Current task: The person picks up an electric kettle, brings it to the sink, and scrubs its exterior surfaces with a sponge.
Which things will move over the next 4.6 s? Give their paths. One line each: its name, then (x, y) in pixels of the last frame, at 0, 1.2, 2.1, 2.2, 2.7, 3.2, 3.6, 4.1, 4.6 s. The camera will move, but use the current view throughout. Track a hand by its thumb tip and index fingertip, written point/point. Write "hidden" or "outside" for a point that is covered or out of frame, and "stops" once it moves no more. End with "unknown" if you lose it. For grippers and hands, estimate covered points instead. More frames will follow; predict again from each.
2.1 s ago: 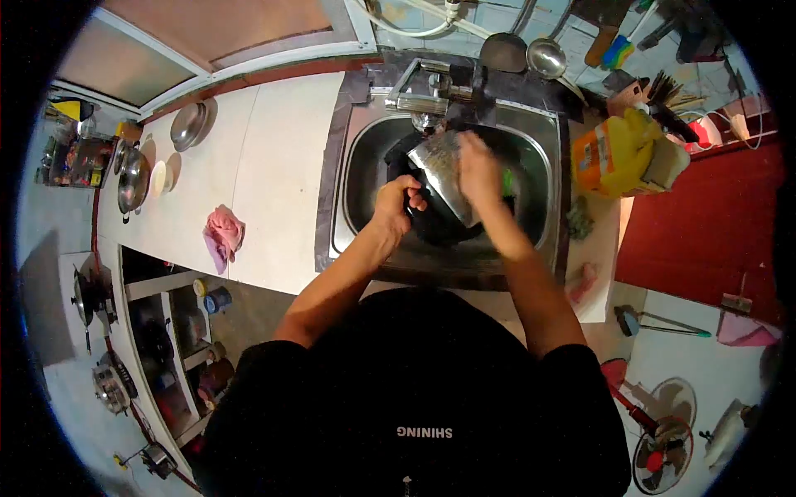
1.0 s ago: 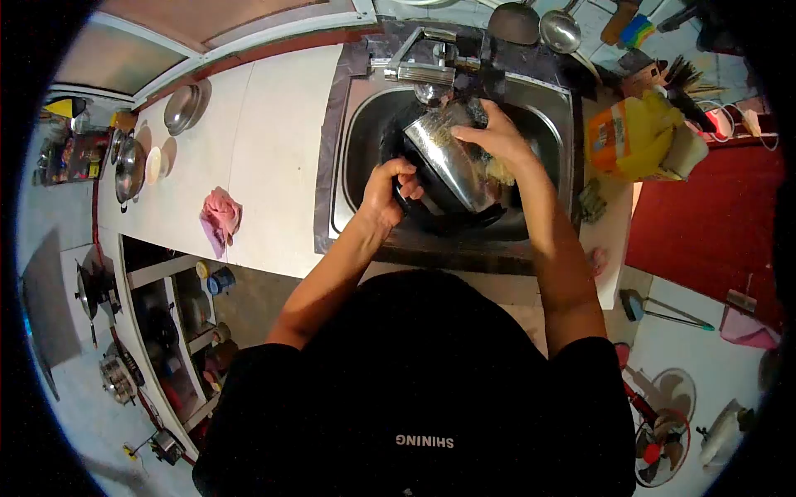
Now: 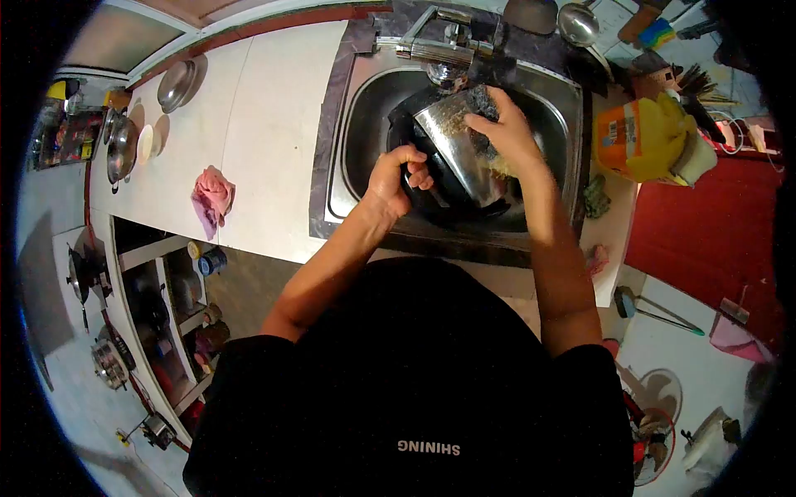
steel and black electric kettle: (453, 152) (446, 148) (451, 143) (450, 142) (442, 139) (448, 131) (443, 137) (443, 140) (438, 148)
worn yellow scrubbing sponge: (490, 130) hidden hidden hidden (506, 86) (509, 158) hidden hidden hidden
left hand: (422, 155)/(407, 162) (414, 148)/(399, 157) (394, 103)/(420, 130) (390, 107)/(419, 126) (405, 90)/(434, 87) (418, 84)/(443, 79) (400, 86)/(440, 89) (391, 105)/(414, 112) (389, 118)/(414, 128)
right hand: (467, 116)/(483, 89) (464, 138)/(458, 111) (454, 145)/(439, 123) (472, 130)/(467, 108) (486, 40)/(501, 54) (482, 105)/(489, 96) (439, 112)/(441, 97) (452, 103)/(453, 95) (436, 115)/(436, 112)

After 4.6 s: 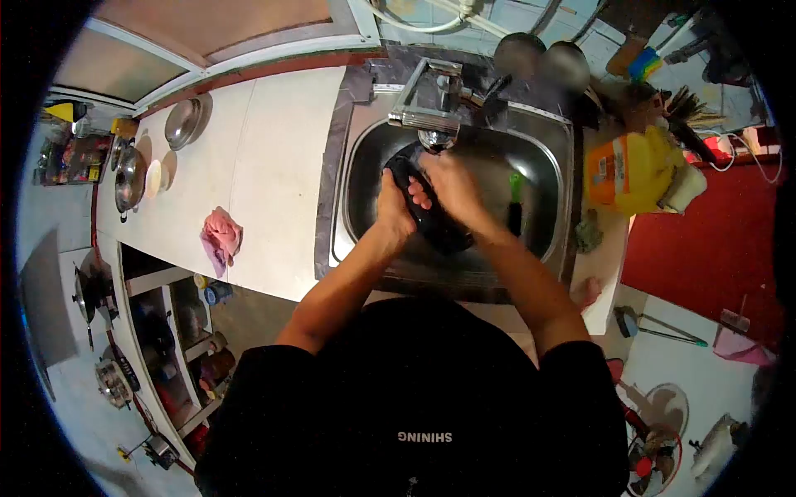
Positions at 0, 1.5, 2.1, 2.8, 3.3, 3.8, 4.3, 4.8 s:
steel and black electric kettle: (433, 199) (420, 163) (416, 161) (432, 185) (431, 187) (444, 200) (436, 190) (419, 172)
worn yellow scrubbing sponge: hidden hidden hidden (464, 158) (458, 160) (458, 173) (444, 165) (467, 167)
left hand: (386, 171)/(409, 181) (367, 151)/(396, 143) (376, 157)/(388, 146) (376, 156)/(403, 173) (451, 220)/(446, 211) (440, 242)/(440, 237) (430, 234)/(426, 227) (423, 216)/(420, 195)
right hand: (430, 169)/(430, 164) (448, 175)/(444, 154) (451, 168)/(448, 148) (467, 165)/(467, 150) (472, 165)/(462, 151) (445, 152)/(448, 156) (446, 168)/(441, 156) (468, 165)/(455, 149)

